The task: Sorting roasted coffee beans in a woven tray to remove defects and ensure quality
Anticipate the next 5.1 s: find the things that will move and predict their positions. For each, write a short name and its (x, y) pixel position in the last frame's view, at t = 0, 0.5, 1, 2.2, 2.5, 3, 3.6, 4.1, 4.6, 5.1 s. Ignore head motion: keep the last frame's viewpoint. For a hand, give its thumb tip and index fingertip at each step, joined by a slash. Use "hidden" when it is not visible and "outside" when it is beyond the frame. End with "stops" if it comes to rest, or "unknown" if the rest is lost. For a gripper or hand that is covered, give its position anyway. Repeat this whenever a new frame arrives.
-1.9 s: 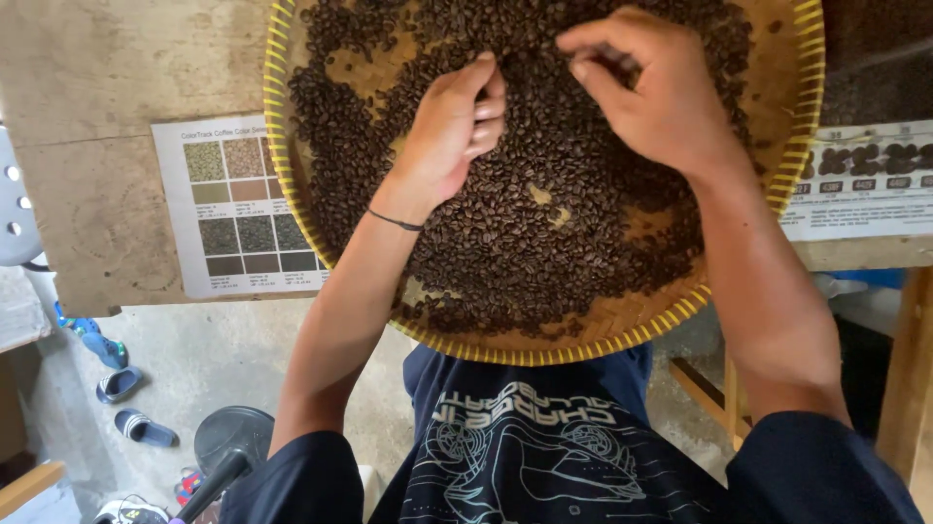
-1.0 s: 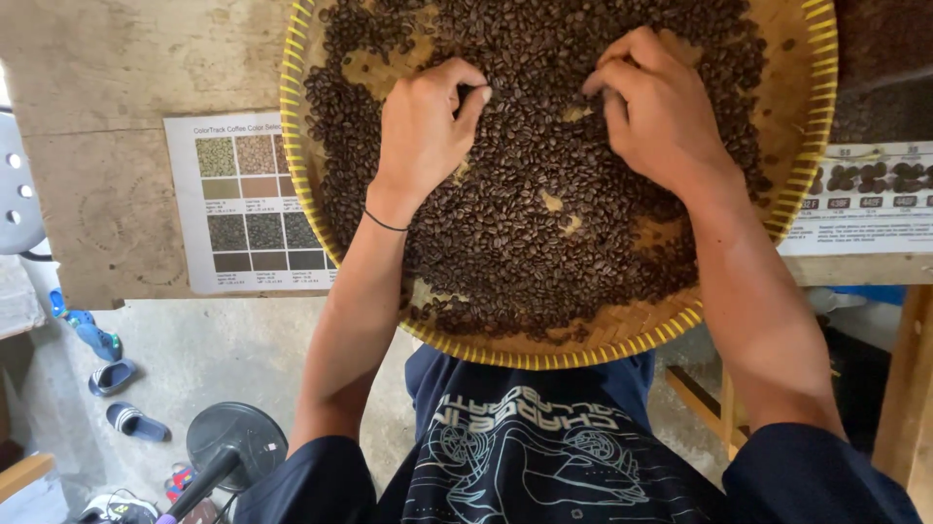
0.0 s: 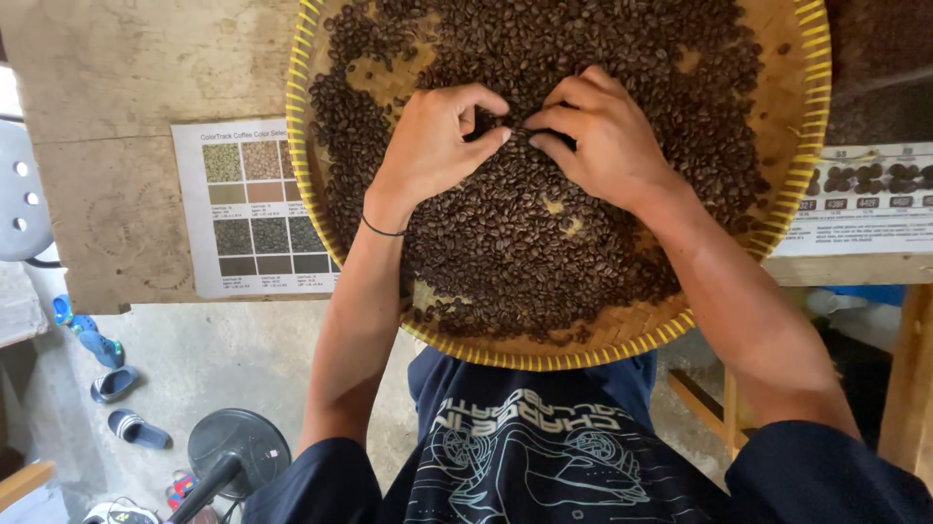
small handful of roasted coffee beans: hidden (485, 130) hidden hidden (618, 211) hidden hidden hidden hidden hidden
left hand: (510, 133)/(504, 119) (501, 78)/(517, 117) (500, 95)/(522, 121) (665, 178)/(637, 107) (633, 156)/(591, 76) (591, 162)/(571, 87) (542, 179)/(545, 124) (527, 153)/(530, 150) (530, 158)/(528, 157) (530, 162)/(544, 139)
right hand: (532, 140)/(530, 118) (549, 122)/(547, 109) (566, 102)/(553, 88) (655, 165)/(593, 94) (607, 142)/(631, 196) outside (571, 149)/(541, 97) (582, 156)/(574, 148) (571, 175)/(568, 168) (566, 178)/(564, 167)

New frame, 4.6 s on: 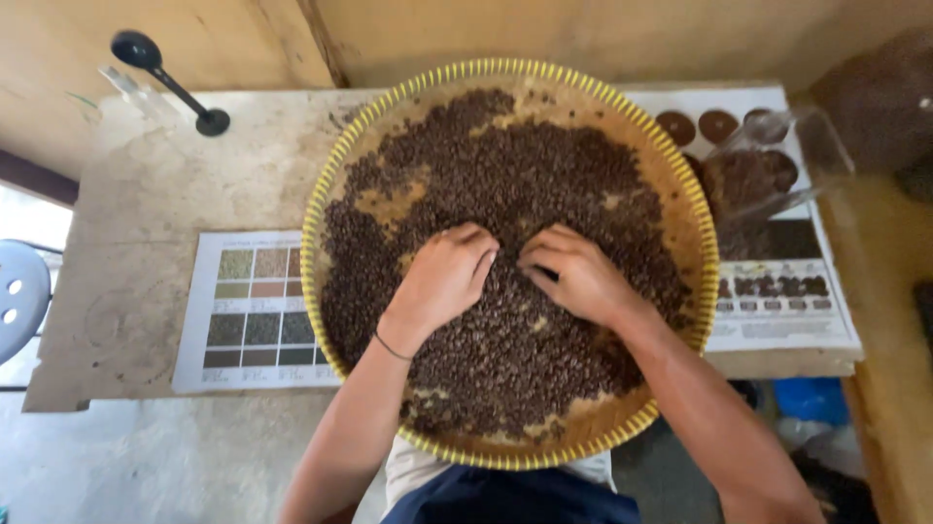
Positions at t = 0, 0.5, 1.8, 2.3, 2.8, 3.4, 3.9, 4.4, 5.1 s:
left hand: (492, 260)/(491, 260) (492, 259)/(502, 244) (503, 285)/(510, 277) (488, 266)/(493, 250) (471, 241)/(472, 227) (512, 242)/(503, 195) (482, 233)/(502, 216) (473, 226)/(499, 208) (458, 225)/(478, 206)
right hand: (526, 276)/(524, 270) (521, 274)/(519, 267) (527, 276)/(524, 271) (525, 194)/(514, 168) (503, 251)/(493, 241) (584, 181)/(571, 169) (563, 190)/(548, 182) (572, 230)/(563, 215) (532, 233)/(505, 220)

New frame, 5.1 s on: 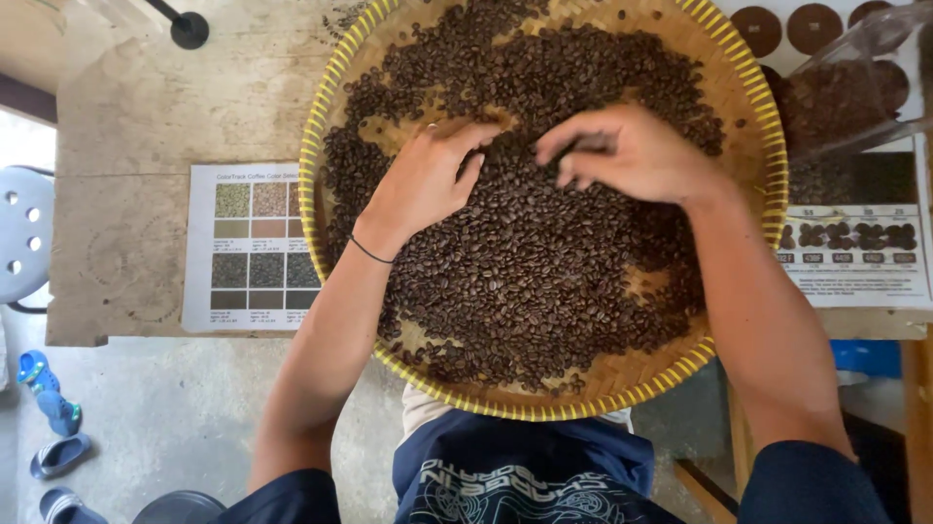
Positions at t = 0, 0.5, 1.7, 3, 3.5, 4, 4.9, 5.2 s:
left hand: (478, 155)/(503, 132) (487, 160)/(505, 138) (489, 169)/(508, 152) (504, 206)/(508, 202) (494, 195)/(506, 193) (502, 192)/(516, 186) (580, 223)/(572, 221) (569, 226)/(562, 222)
right hand: (568, 166)/(535, 149) (569, 146)/(547, 148) (556, 169)/(547, 161) (556, 181)/(550, 177) (568, 181)/(562, 177) (581, 206)/(575, 199) (587, 193)/(572, 183) (586, 178)/(575, 173)

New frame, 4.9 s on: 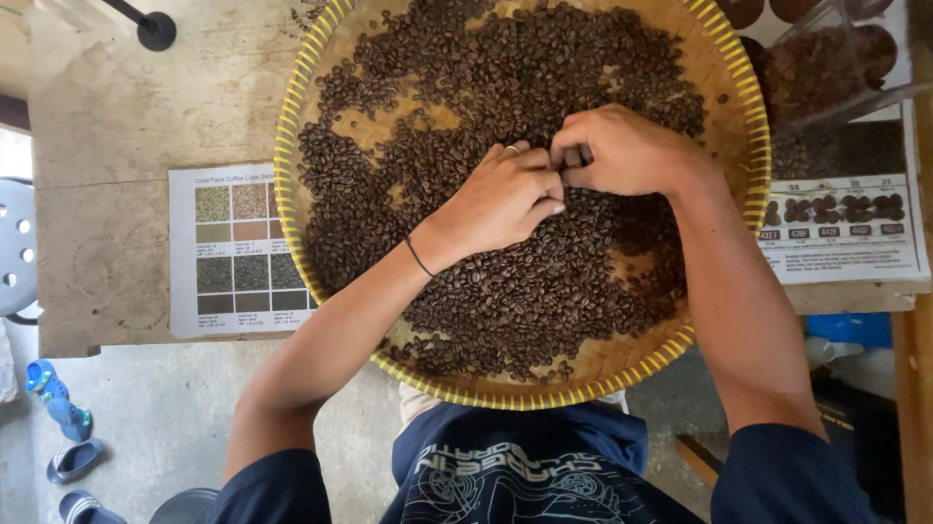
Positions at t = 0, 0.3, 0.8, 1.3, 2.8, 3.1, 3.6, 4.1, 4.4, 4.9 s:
left hand: (559, 209)/(552, 208) (549, 213)/(542, 209) (518, 149)/(501, 152) (479, 151)/(481, 153) (521, 144)/(525, 124) (515, 137)/(516, 130) (492, 120)/(502, 109) (541, 170)/(541, 153) (514, 129)/(514, 136) (448, 93)/(475, 86)
right hand: (565, 178)/(551, 168) (563, 163)/(552, 159) (542, 189)/(541, 190) (517, 171)/(509, 163) (551, 135)/(540, 120) (563, 125)/(558, 128) (537, 135)/(532, 122) (581, 100)/(558, 101) (550, 121)/(544, 130) (541, 127)/(539, 130)

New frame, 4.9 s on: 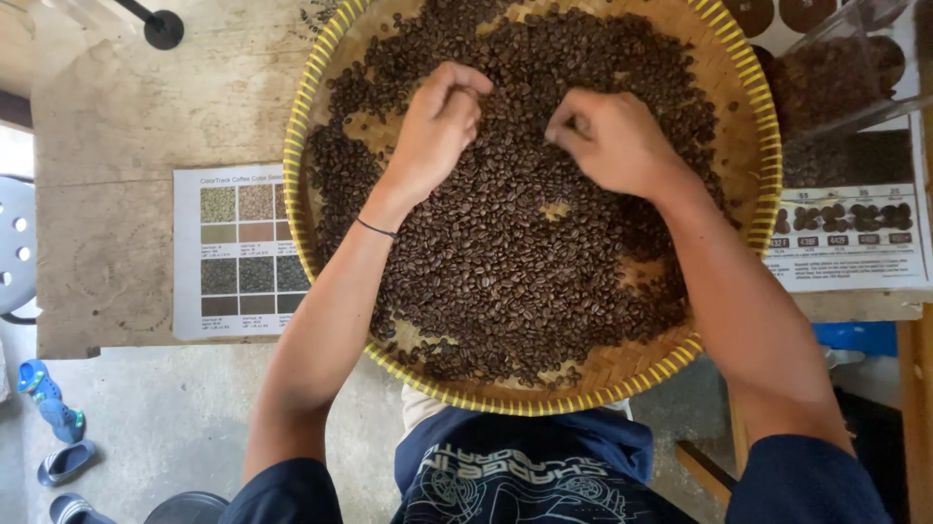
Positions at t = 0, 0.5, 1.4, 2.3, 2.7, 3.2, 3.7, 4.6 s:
left hand: (463, 98)/(489, 92) (519, 187)/(518, 178) (482, 141)/(502, 150) (462, 115)/(474, 122) (491, 163)/(502, 165) (476, 136)/(487, 141) (471, 132)/(486, 136) (458, 115)/(445, 130)
right hand: (554, 133)/(552, 136) (556, 121)/(534, 133) (575, 114)/(570, 118) (544, 184)/(540, 181) (583, 92)/(568, 113) (570, 103)/(559, 109) (535, 159)/(535, 148) (584, 113)/(572, 103)

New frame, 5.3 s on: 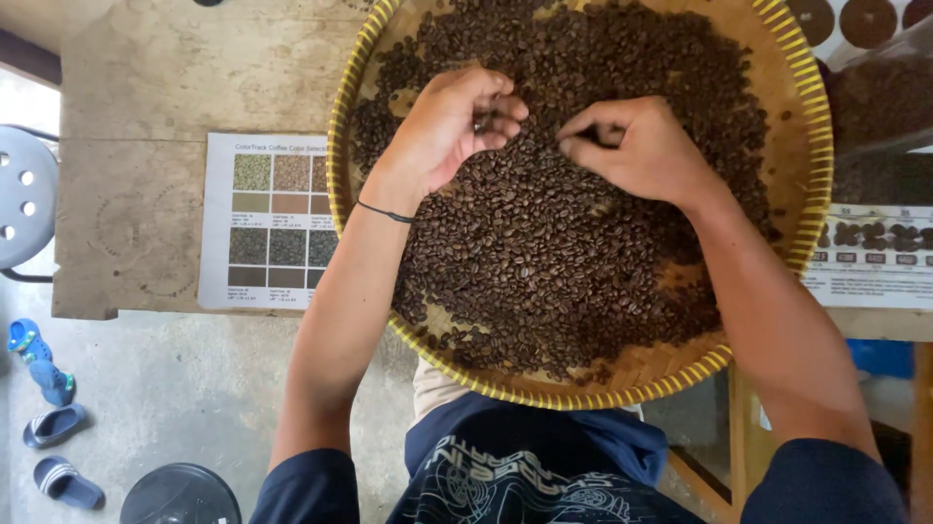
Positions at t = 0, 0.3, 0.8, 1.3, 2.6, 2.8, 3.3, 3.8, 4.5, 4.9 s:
small handful of roasted coffee beans: (483, 119) (485, 125) (490, 134) (494, 143) hidden hidden (502, 132) (506, 117) (511, 98) hidden
left hand: (504, 87)/(511, 94) (521, 126)/(540, 137) (514, 200)/(528, 205) (510, 128)/(523, 128) (558, 121)/(553, 136) (548, 124)/(546, 140) (514, 108)/(530, 111) (592, 108)/(591, 98) (524, 61)/(538, 69) (515, 52)/(535, 62)
right hand: (565, 146)/(559, 143) (528, 192)/(529, 171) (570, 142)/(568, 133) (603, 181)/(592, 175) (596, 193)/(583, 183) (592, 188)/(581, 189) (650, 89)/(647, 95) (702, 34)/(717, 82) (622, 81)/(616, 73) (623, 102)/(613, 102)

